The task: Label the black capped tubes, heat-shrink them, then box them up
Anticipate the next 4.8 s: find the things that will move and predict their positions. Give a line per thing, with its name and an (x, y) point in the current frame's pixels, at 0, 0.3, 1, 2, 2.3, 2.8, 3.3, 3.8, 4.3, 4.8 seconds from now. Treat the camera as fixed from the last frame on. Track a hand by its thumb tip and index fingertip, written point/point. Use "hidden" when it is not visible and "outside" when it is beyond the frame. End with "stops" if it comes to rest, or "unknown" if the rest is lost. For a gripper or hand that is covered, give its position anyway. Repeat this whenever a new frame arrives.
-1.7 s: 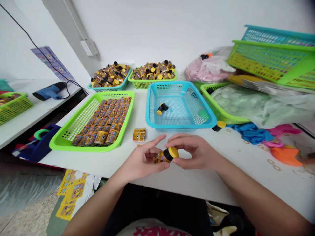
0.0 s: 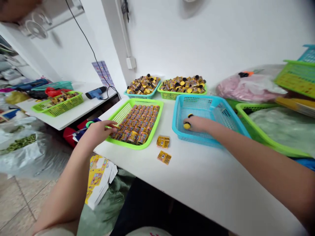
black tube with yellow cap: (187, 124) (199, 123) hidden (209, 157) (214, 159) (200, 163) (193, 159) (193, 164) (171, 159) (104, 128)
yellow printed label sleeve: (164, 157) (164, 157) hidden (190, 162) (193, 165) (191, 165) (188, 162) (188, 166) (168, 161) (104, 128)
left hand: (116, 129)/(117, 127) (120, 132)/(120, 125) (162, 202)/(176, 191) (189, 164)/(190, 172) (186, 164)/(188, 173) (194, 172)/(196, 157) (199, 171)/(168, 131) (204, 177)/(170, 131) (174, 171)/(175, 151) (108, 126)/(108, 126)
right hand: (188, 127)/(185, 126) (198, 129)/(195, 120) unknown

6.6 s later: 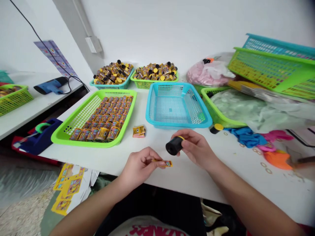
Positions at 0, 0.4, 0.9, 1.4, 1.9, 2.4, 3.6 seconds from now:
black tube with yellow cap: (175, 145) (175, 148) (167, 154) (163, 155) (164, 158) (165, 154) (153, 153)
yellow printed label sleeve: (164, 163) (164, 161) (158, 157) (160, 157) (165, 163) (166, 157) (152, 154)
left hand: (164, 160)/(158, 161) (159, 160)/(158, 166) (163, 162)/(164, 151) (168, 162)/(157, 132) (167, 161)/(148, 128) (171, 156)/(143, 125) (159, 156)/(158, 147)
right hand: (182, 143)/(176, 136) (182, 144)/(175, 139) (172, 164)/(169, 149) (169, 159)/(164, 146) (173, 162)/(156, 145) (165, 164)/(164, 147) (161, 161)/(157, 152)

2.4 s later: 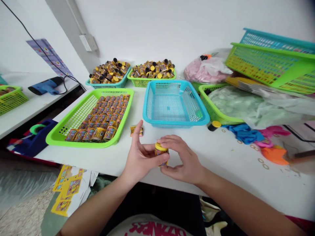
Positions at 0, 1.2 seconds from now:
black tube with yellow cap: (161, 153) (149, 152)
yellow printed label sleeve: (162, 156) (148, 153)
left hand: (167, 155)/(140, 124) (155, 155)/(154, 146)
right hand: (161, 163)/(160, 146) (158, 160)/(153, 152)

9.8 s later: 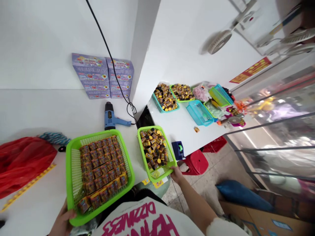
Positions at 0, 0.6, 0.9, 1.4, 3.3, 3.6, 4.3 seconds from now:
green basket with rows of sleeved tubes: (98, 174) (102, 173) stops
green basket of jumbled labeled tubes: (157, 152) (160, 152) (160, 151) (163, 153) (152, 173) stops
blue heat gun: (110, 118) (110, 118) (110, 118) (110, 118) hidden (127, 192) (107, 201)
left hand: (81, 211)/(78, 188) (89, 212)/(87, 195) (90, 212)/(88, 193) (92, 209)/(86, 192) (95, 209)/(92, 197) outside outside
right hand: (171, 160)/(169, 159) (176, 161)/(174, 160) (175, 161)/(173, 160) (169, 145)/(172, 138) unknown

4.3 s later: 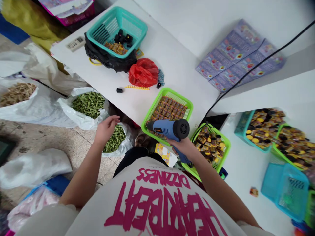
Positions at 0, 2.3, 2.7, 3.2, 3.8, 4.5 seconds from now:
blue heat gun: (170, 129) (221, 158) (205, 148) (215, 147) (204, 142) (206, 125)
left hand: (114, 120)/(119, 118) (170, 143)/(172, 141) (143, 128)/(145, 127) (165, 137)/(168, 131) (141, 146)/(145, 141) (153, 145)/(157, 143)
right hand: (167, 140)/(171, 144) (210, 168)/(215, 177) (198, 160)/(201, 165) (205, 157)/(209, 164) (197, 152)/(199, 157) (201, 136)/(202, 140)

